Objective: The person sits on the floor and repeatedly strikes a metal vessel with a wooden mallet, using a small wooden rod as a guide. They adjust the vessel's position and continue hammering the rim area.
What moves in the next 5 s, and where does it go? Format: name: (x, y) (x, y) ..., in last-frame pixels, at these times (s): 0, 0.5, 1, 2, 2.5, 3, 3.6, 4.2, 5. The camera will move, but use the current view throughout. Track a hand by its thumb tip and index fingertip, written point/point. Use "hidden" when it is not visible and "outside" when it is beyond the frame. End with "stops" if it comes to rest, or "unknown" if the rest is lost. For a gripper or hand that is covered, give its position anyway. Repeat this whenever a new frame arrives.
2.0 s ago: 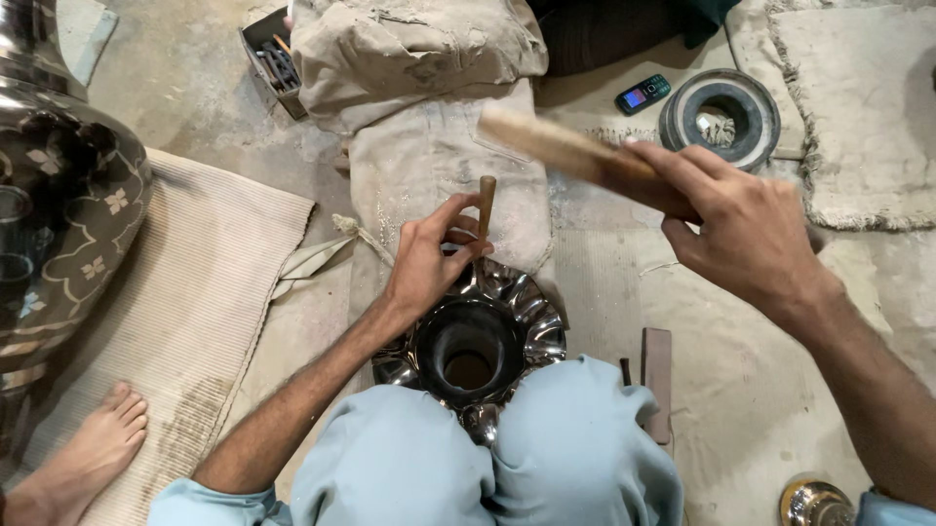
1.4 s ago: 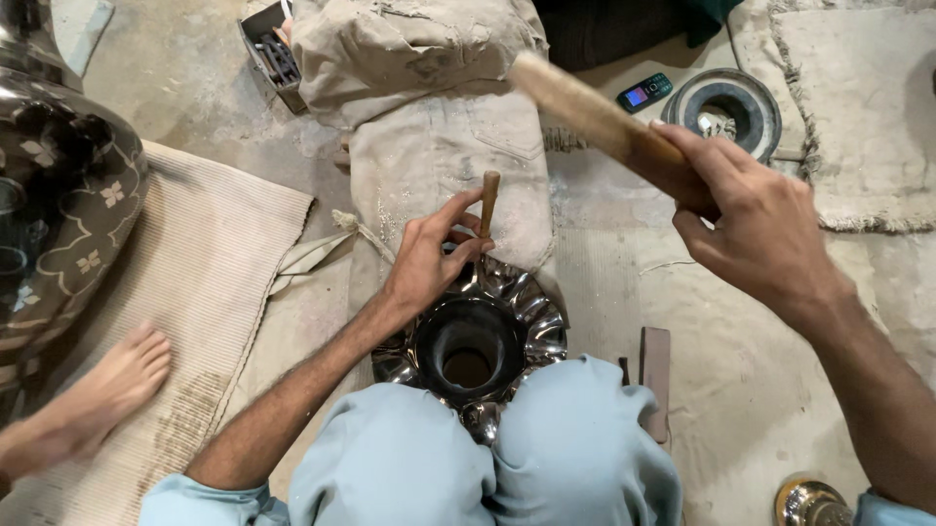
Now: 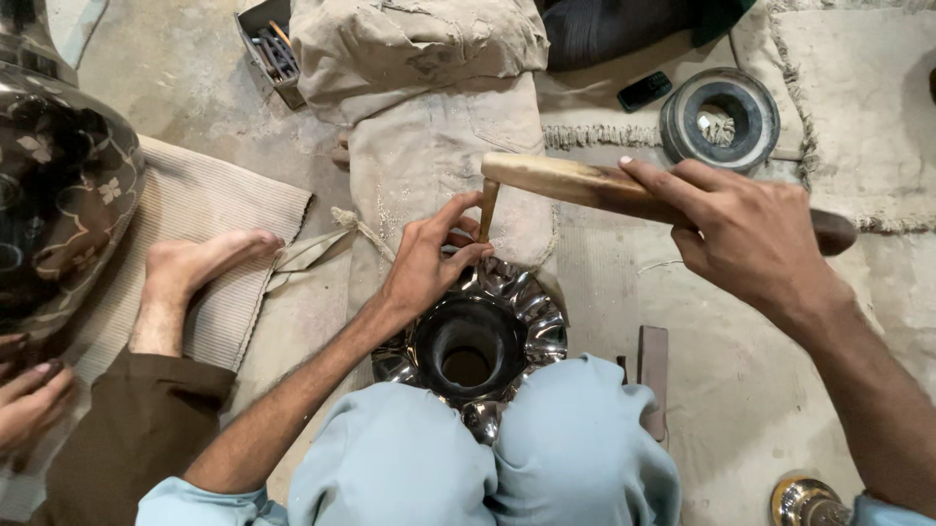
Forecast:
long flat wooden mallet: (665, 199) (717, 200) (737, 202) (783, 215) (792, 234) (687, 342) hidden hidden (714, 368)
small wooden rod: (486, 216) (537, 217) (565, 220) (614, 230) (624, 233) (486, 286) (525, 370) (473, 327) (669, 229)
dark metal vessel with fluted rim: (469, 346) (469, 346) (469, 346) (469, 346) (469, 346) (469, 346) (659, 370) (642, 371) (684, 400)
left hand: (489, 250)/(488, 197) (538, 249)/(535, 199) (561, 252)/(566, 202) (605, 260)/(616, 210) (617, 257)/(631, 209) (511, 288)/(506, 295) (560, 380)/(543, 408) (497, 334)/(476, 353) (684, 270)/(664, 214)
right hand: (678, 222)/(639, 161) (732, 221)/(694, 163) (747, 225)/(716, 167) (794, 242)/(767, 188) (806, 265)/(791, 206) (686, 392)/(695, 364) (703, 395)/(707, 379) (719, 363)/(694, 365) (716, 420)/(721, 414)

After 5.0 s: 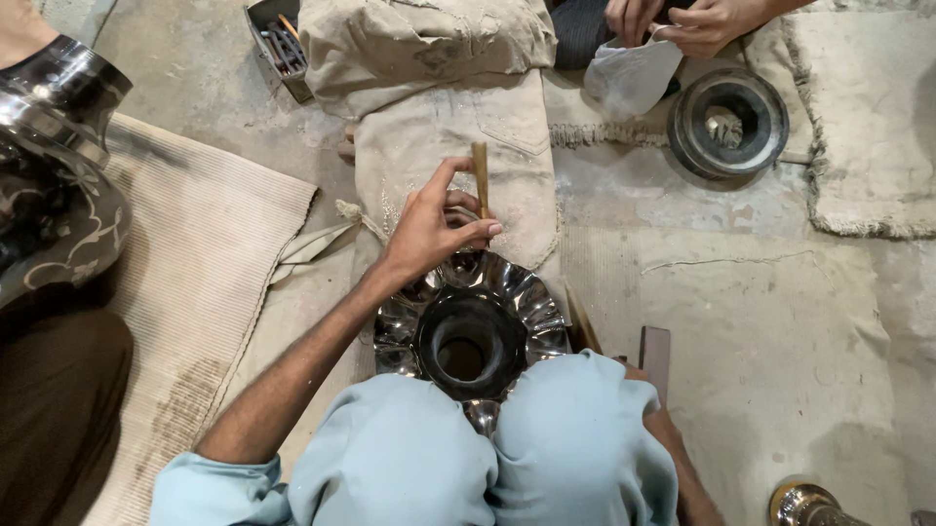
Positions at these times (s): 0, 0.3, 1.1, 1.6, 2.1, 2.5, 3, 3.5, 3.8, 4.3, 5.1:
long flat wooden mallet: (588, 339) (637, 334) (712, 216) (700, 216) (694, 232) (694, 230) (687, 246) (697, 246) (690, 248) (693, 277) (697, 221)
small wooden rod: (481, 184) (510, 196) (532, 214) (534, 212) (534, 225) (527, 227) (529, 237) (528, 239) (524, 246) (504, 217) (525, 208)
left hand: (493, 224)/(480, 170) (508, 237)/(513, 179) (519, 249)/(531, 198) (523, 249)/(532, 205) (522, 257)/(531, 210) (517, 261)/(526, 216) (519, 266)/(530, 222) (517, 275)/(529, 229) (509, 280)/(524, 235) (504, 246)/(515, 204) (514, 246)/(524, 189)
right hand: (581, 388)/(593, 385) (623, 338)/(623, 340) (691, 268)/(714, 196) (694, 257)/(686, 177) (698, 264)/(683, 185) (688, 266)/(679, 184) (691, 278)/(672, 204) (696, 279)/(671, 207) (683, 284)/(675, 211) (693, 311)/(680, 236) (698, 267)/(706, 196)

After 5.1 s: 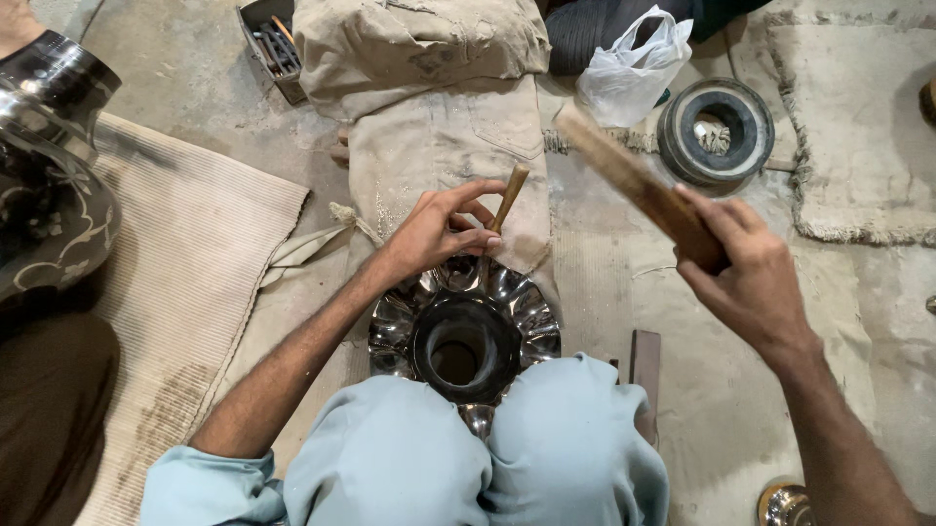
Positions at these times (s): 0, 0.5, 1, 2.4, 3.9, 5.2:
small wooden rod: (507, 202) (511, 207) (514, 205) (522, 208) (517, 221) (519, 221)
left hand: (497, 239)/(507, 183) (497, 242)/(515, 189) (500, 239)/(516, 187) (506, 242)/(522, 192) (504, 248)/(520, 201) (507, 253)/(521, 204)
right hand: (676, 258)/(682, 189) (673, 247)/(665, 174) (685, 259)/(673, 184) (696, 250)/(670, 184) (679, 253)/(670, 184) (687, 250)/(677, 183)

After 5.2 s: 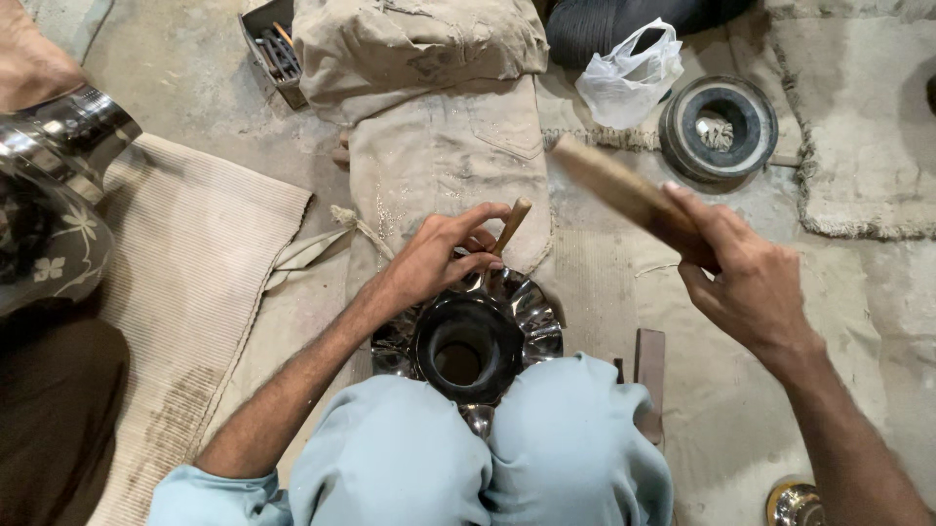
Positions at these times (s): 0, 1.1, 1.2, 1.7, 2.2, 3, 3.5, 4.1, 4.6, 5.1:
long flat wooden mallet: (676, 225) (682, 232) (666, 250) (668, 262) (689, 196) (685, 206) (687, 216) (682, 212) (677, 211) (669, 220)
small wooden rod: (509, 229) (507, 237) (511, 237) (509, 209) (514, 212) (514, 211) (516, 213) (515, 217) (513, 220) (511, 225)
left hand: (498, 262)/(511, 212) (496, 270)/(508, 219) (497, 262)/(512, 212) (509, 242)/(511, 186) (510, 243)/(516, 190) (508, 245)/(513, 195) (506, 246)/(516, 196) (506, 249)/(513, 199) (504, 251)/(513, 201) (503, 256)/(512, 205)
right hand: (681, 257)/(668, 189) (667, 267)/(658, 197) (681, 280)/(645, 217) (679, 284)/(640, 225) (699, 231)/(678, 166) (692, 235)/(666, 170) (695, 244)/(669, 180) (690, 250)/(677, 181) (681, 246)/(671, 181) (674, 251)/(663, 184)

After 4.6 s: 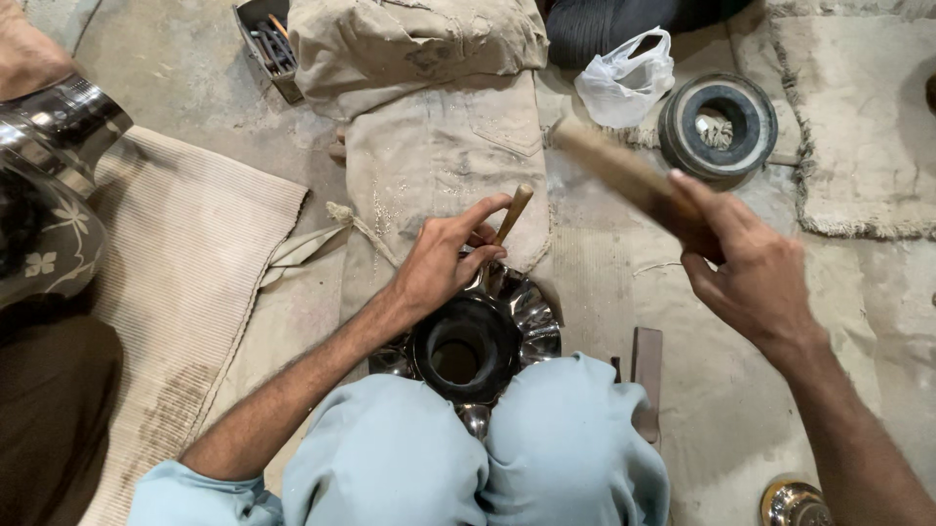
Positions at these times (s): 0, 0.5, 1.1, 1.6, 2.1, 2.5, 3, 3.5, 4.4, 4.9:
long flat wooden mallet: (679, 210) (671, 220) (669, 220) (667, 225) (670, 240) (663, 263) (578, 351) hidden hidden hidden
small wooden rod: (510, 219) (508, 224) (507, 227) (505, 230) (508, 233) (477, 210) (327, 316) (340, 337) (402, 208) (490, 194)
left hand: (501, 250)/(510, 199) (500, 256)/(509, 203) (496, 259)/(506, 207) (496, 264)/(504, 207) (495, 268)/(507, 211) (475, 243)/(479, 192) (349, 314)/(357, 332) (374, 340)/(358, 377) (412, 215)/(408, 200) (493, 231)/(486, 174)
right hand: (683, 247)/(673, 180) (676, 252)/(665, 183) (668, 253)/(665, 181) (666, 260)/(662, 187) (673, 264)/(661, 193) (670, 294)/(661, 239) (552, 393)/(561, 373) (554, 386)/(560, 385) (589, 354)/(598, 332) (584, 372)/(584, 354)

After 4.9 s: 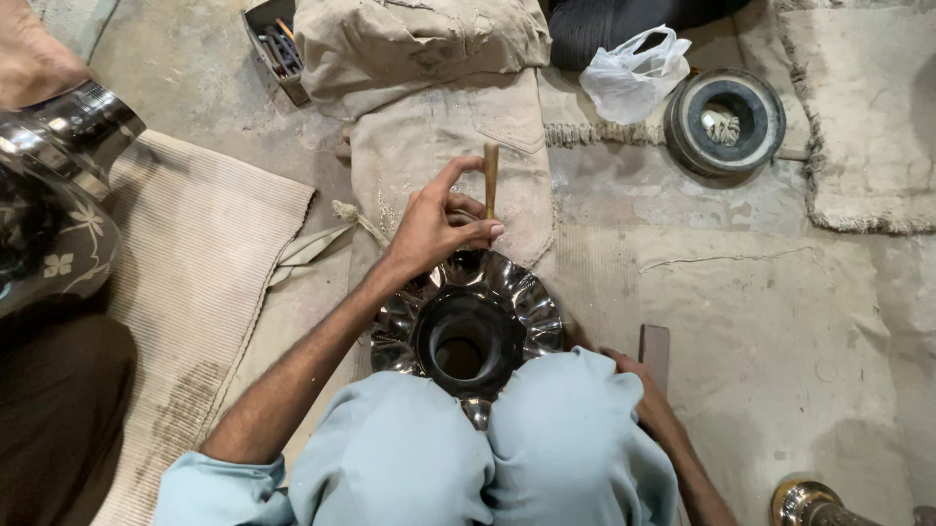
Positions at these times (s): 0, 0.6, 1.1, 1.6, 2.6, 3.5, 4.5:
long flat wooden mallet: hidden (676, 270) (680, 210) (678, 192) (667, 227) (660, 239) (669, 254)
small wooden rod: (490, 186) (517, 196) (522, 197) (518, 197) (513, 210) (511, 226) (515, 239)
left hand: (493, 222)/(486, 166) (507, 233)/(516, 179) (507, 234)/(521, 184) (508, 237)/(517, 187) (502, 244)/(512, 201) (497, 259)/(508, 212) (497, 270)/(515, 223)
right hand: (588, 366)/(588, 349) (659, 302)/(678, 253) (686, 255)/(679, 175) (677, 246)/(672, 165) (677, 259)/(662, 183) (675, 270)/(659, 197) (676, 291)/(670, 214)

